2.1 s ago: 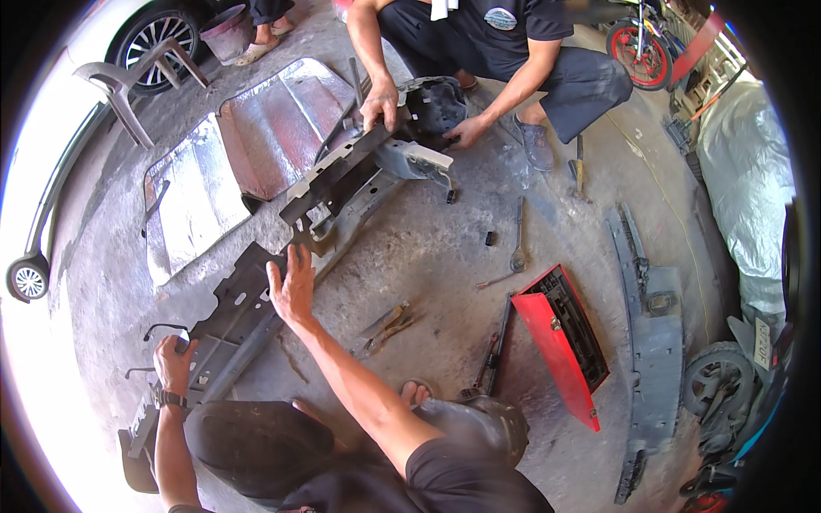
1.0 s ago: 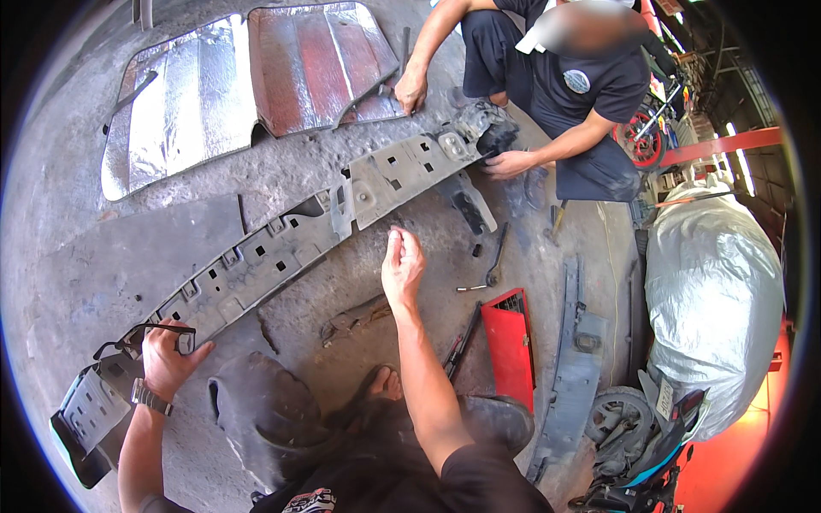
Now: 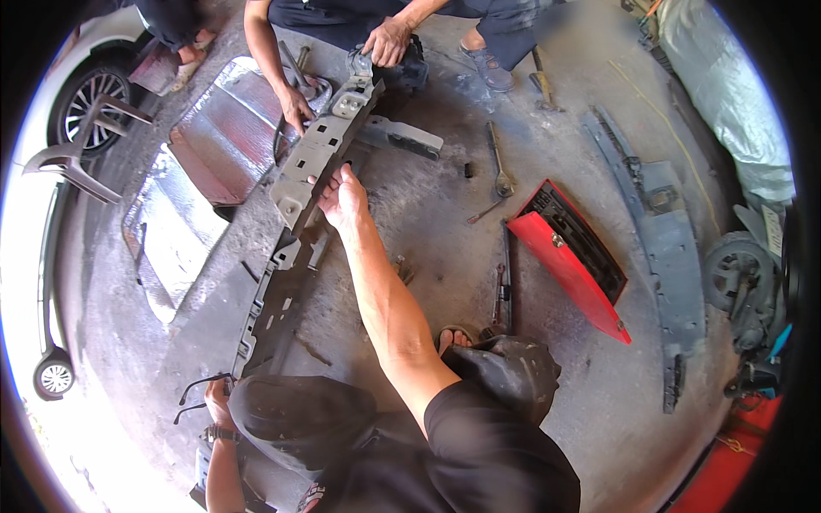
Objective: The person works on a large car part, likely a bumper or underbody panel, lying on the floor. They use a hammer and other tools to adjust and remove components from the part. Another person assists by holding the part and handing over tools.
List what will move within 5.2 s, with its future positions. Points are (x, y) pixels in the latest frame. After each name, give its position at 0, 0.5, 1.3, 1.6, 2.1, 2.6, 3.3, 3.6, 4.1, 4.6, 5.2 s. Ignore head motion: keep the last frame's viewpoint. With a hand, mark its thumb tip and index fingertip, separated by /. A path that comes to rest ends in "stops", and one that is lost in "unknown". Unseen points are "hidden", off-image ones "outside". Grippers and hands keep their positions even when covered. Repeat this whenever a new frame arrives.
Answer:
long gray metal car panel: (282, 263) (285, 260) (282, 260) (276, 284) (283, 262) (277, 262) (277, 266) (273, 259) (277, 261) (261, 304) (259, 307)
black-framed glasses: (212, 389) (178, 382) (210, 336) (211, 336) (218, 349) (222, 352) (232, 348) (231, 347) (214, 371) (226, 381) (229, 381)
left hand: (238, 382)/(229, 382) (205, 374)/(197, 380) (241, 331)/(231, 342) (237, 323)/(238, 343) (242, 340)/(235, 353) (256, 350)/(240, 354) (263, 348)/(247, 354) (263, 349)/(247, 353) (252, 375)/(230, 377) (259, 387)/(242, 388) (259, 387)/(245, 386)
right hand: (348, 164)/(324, 164) (338, 157)/(320, 152) (313, 192)/(304, 200) (310, 231)/(315, 228) (223, 290)/(230, 279) (238, 293)/(250, 288) (244, 293)/(259, 286) (245, 291)/(261, 286) (247, 287)/(261, 285) (251, 292)/(267, 286) (252, 292)/(268, 286)

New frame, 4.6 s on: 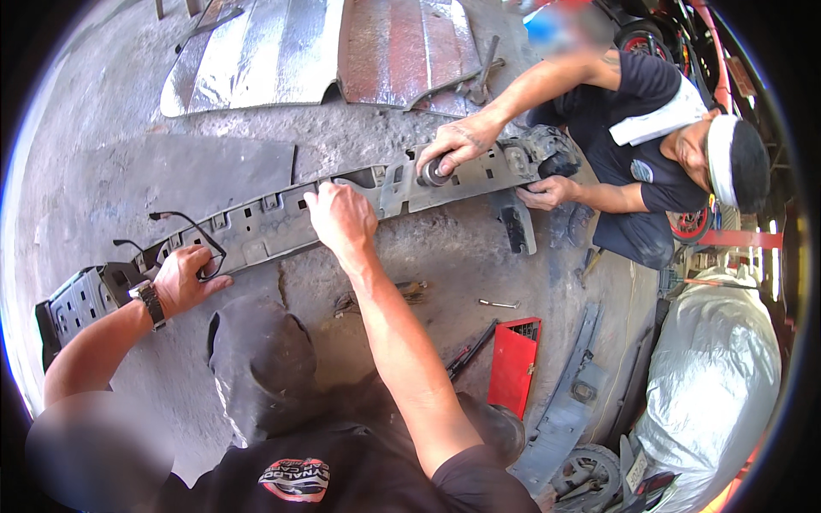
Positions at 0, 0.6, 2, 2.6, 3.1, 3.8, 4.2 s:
black-framed glasses: (192, 248) (196, 251) (192, 249) (194, 250) (202, 265) (197, 294) (199, 286)
left hand: (223, 284)/(203, 270) (226, 287)/(210, 272) (223, 285)/(207, 270) (225, 285)/(210, 271) (232, 300)/(216, 279) (230, 317)/(218, 293) (228, 313)/(215, 286)
right hand: (310, 196)/(325, 205) (311, 197)/(328, 207) (311, 196)/(326, 205) (315, 196)/(328, 207) (321, 196)/(338, 211) (328, 205)/(341, 214) (333, 200)/(346, 211)

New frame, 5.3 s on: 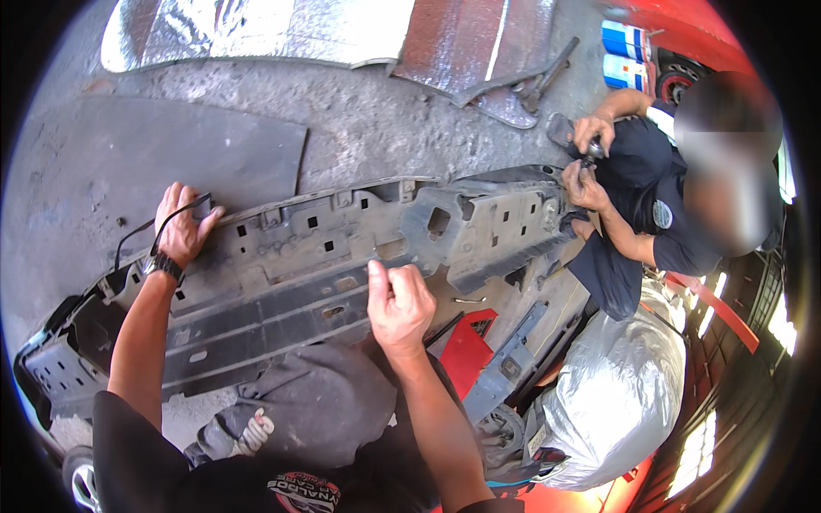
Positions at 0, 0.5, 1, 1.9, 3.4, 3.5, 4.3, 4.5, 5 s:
long gray metal car panel: (327, 269) (325, 274) (322, 264) (338, 272) (343, 255) (340, 256) (331, 272) (328, 263) (359, 243)
black-framed glasses: (177, 215) (172, 215) (178, 223) (167, 217) (173, 219) (171, 222) (161, 218) (165, 209) (166, 195)
left hand: (216, 209)/(193, 196) (215, 207)/(192, 194) (212, 211)/(192, 202) (201, 212)/(186, 200) (201, 215)/(182, 205) (202, 216)/(182, 205) (192, 213)/(177, 199) (196, 209)/(183, 196) (197, 199)/(180, 190)
right hand: (374, 265)/(388, 285) (368, 269)/(383, 285) (359, 277)/(376, 290) (454, 287)/(476, 261) (519, 207)/(497, 193) (519, 205)/(497, 192) (467, 284)/(466, 258) (485, 269)/(499, 264) (485, 253)/(468, 249)

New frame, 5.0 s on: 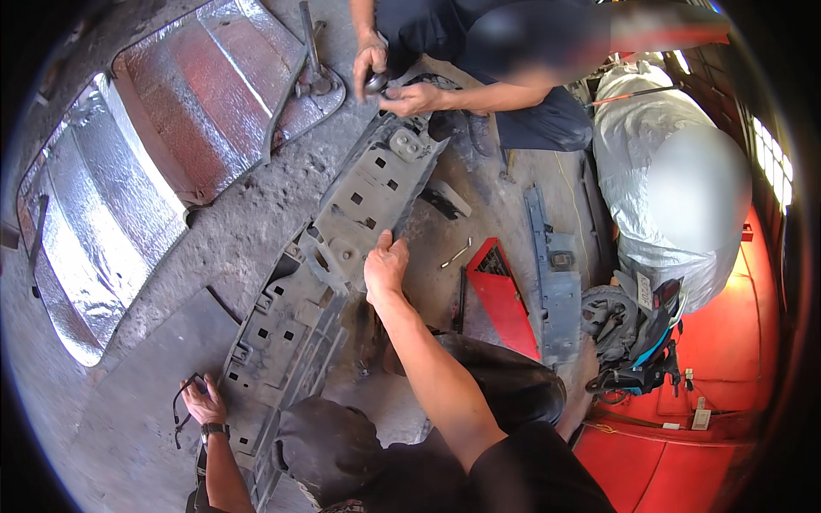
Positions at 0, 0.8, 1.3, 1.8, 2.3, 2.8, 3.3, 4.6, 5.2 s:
long gray metal car panel: (305, 314) (300, 340) (294, 347) (296, 343) stops
right hand: (388, 231)/(381, 239) (396, 226)/(387, 241) (400, 224)/(397, 235) (401, 224)/(396, 235) (399, 224)/(396, 238) (401, 224)/(394, 236) (398, 226)/(395, 239) (418, 218)/(400, 229) (418, 218)/(399, 227)

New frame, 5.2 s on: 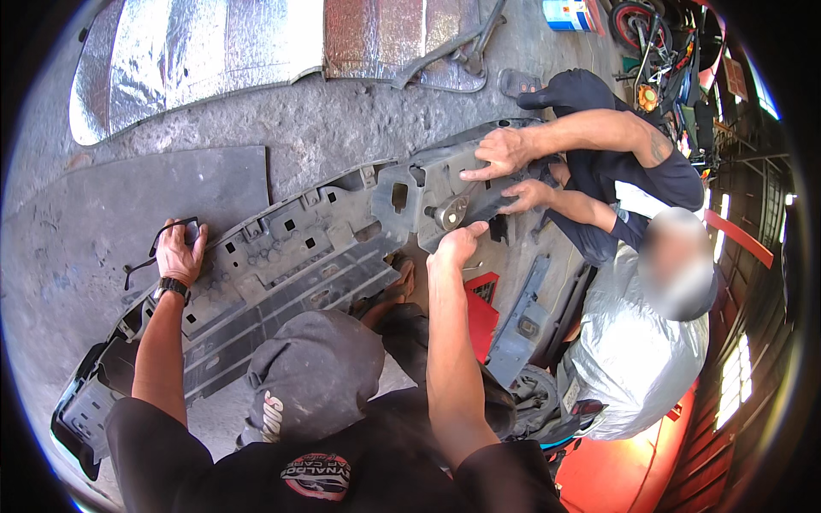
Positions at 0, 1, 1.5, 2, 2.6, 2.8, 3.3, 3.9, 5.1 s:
long gray metal car panel: (321, 256) (326, 253) (334, 236) (339, 235) (332, 232) (330, 232) (335, 228) (324, 241) (308, 232)
right hand: (488, 224)/(459, 219) (481, 223)/(451, 217) (479, 223)/(444, 218) (473, 219)/(436, 213) (472, 218)/(431, 217) (474, 219)/(430, 217) (473, 220)/(434, 215) (478, 222)/(442, 214) (452, 248)/(418, 232)

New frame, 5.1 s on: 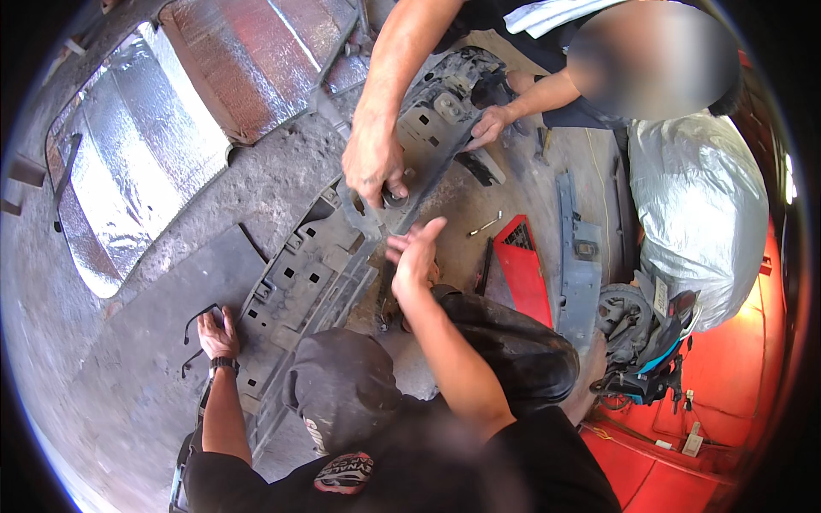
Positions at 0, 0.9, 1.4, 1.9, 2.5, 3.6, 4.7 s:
right hand: (435, 219)/(404, 221) (358, 254)/(373, 251) (357, 254)/(373, 252) (363, 238)/(378, 243) (357, 242)/(375, 243) (355, 240)/(376, 240) (364, 248)/(381, 247)

